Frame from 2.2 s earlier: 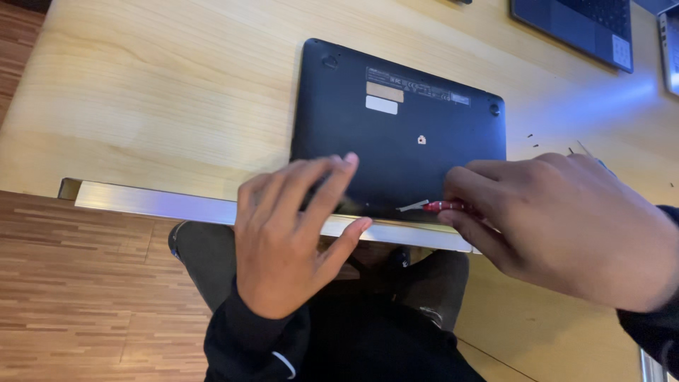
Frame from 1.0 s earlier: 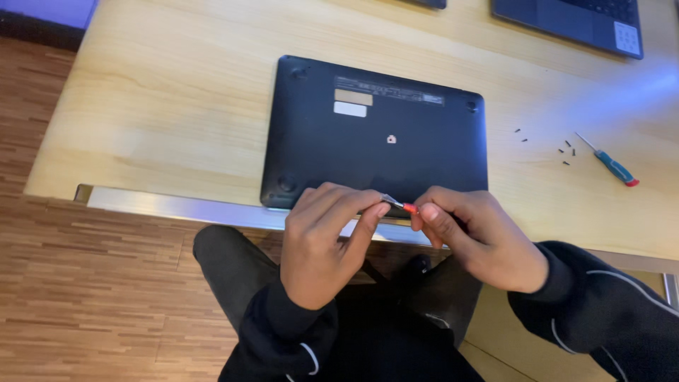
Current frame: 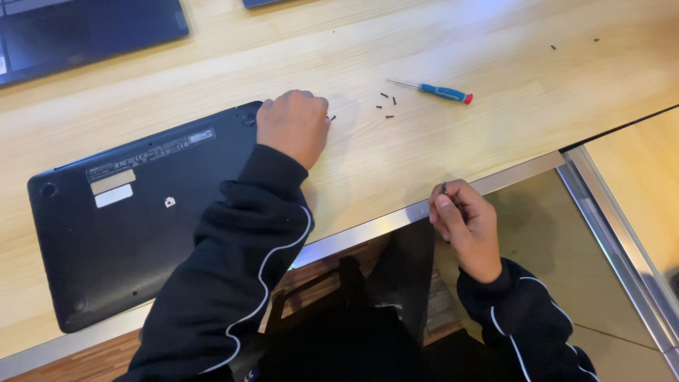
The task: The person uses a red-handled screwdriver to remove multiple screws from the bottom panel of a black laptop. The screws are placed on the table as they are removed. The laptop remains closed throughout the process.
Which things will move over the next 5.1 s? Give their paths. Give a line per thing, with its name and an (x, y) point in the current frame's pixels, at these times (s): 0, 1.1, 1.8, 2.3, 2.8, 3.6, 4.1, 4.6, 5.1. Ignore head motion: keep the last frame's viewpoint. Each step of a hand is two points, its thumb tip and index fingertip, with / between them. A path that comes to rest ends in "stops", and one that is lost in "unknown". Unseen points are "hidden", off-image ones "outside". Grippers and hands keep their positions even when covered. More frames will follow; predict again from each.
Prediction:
red-handled screwdriver: (443, 195) (119, 294) (79, 308) (70, 320) (67, 319) (78, 319) (93, 311) (108, 303) hidden
left hand: (319, 120)/(319, 116) (25, 360)/(37, 344) (25, 359)/(22, 347) (14, 354)/(9, 352) outside (45, 355)/(23, 348) (29, 356)/(21, 343) (20, 358)/(10, 345) (26, 356)/(18, 340)
right hand: (440, 194)/(429, 204) (130, 309)/(97, 287) (81, 311)/(82, 299) (73, 325)/(74, 311) (63, 324)/(76, 309) (83, 324)/(89, 310) (69, 314)/(79, 328) (112, 313)/(115, 316) (78, 326)/(77, 329)

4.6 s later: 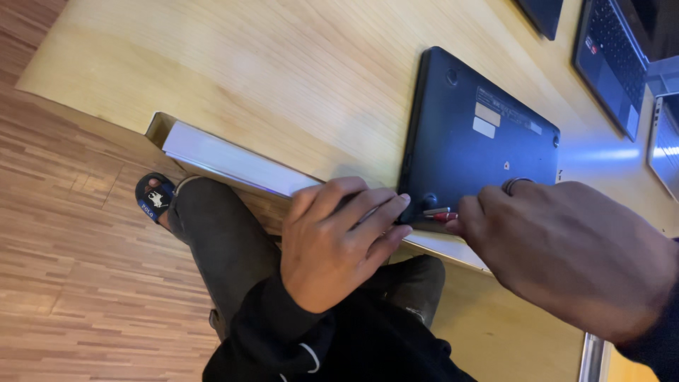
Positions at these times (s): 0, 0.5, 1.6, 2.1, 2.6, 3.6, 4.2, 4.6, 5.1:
red-handled screwdriver: (447, 216) hidden hidden hidden (447, 216) hidden (452, 214) (499, 218) (580, 286)
left hand: (412, 220)/(405, 198) (414, 222)/(410, 199) (415, 220)/(411, 197) (413, 221)/(411, 198) (412, 220)/(425, 208) (413, 220)/(424, 209) (419, 217)/(425, 211) (409, 197)/(416, 212) (417, 204)/(401, 220)
right hand: (470, 236)/(504, 252) (474, 235)/(481, 240) (457, 224)/(462, 227) (483, 213)/(486, 234) (479, 228)/(486, 225) (490, 221)/(475, 229) (471, 227)/(499, 231) (508, 217)/(545, 231) (583, 290)/(587, 290)

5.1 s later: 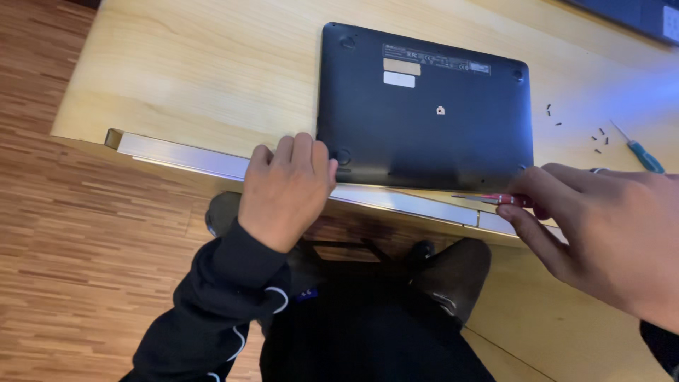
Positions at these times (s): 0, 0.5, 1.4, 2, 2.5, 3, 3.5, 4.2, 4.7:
red-handled screwdriver: (509, 199) (558, 230) (574, 210) (566, 178) (562, 177) (676, 196) (633, 181) (546, 161) (561, 157)
small black screw: hidden hidden hidden (343, 173) hidden hidden hidden (594, 153) (594, 153)
left hand: (329, 156)/(310, 170) (324, 172)/(324, 167) (326, 170)/(322, 165) (332, 177)/(342, 161) (313, 167)/(304, 162) (577, 160)/(592, 147) (578, 154)/(593, 141) (372, 189)/(326, 127) (365, 186)/(336, 123)
right hand: (509, 202)/(523, 203) (553, 230)/(564, 232) (573, 212)/(568, 215) (568, 185)/(559, 189) (565, 184)/(556, 192) (671, 204)/(652, 200) (628, 187)/(635, 179) (539, 162)/(530, 151) (564, 169)/(575, 153)

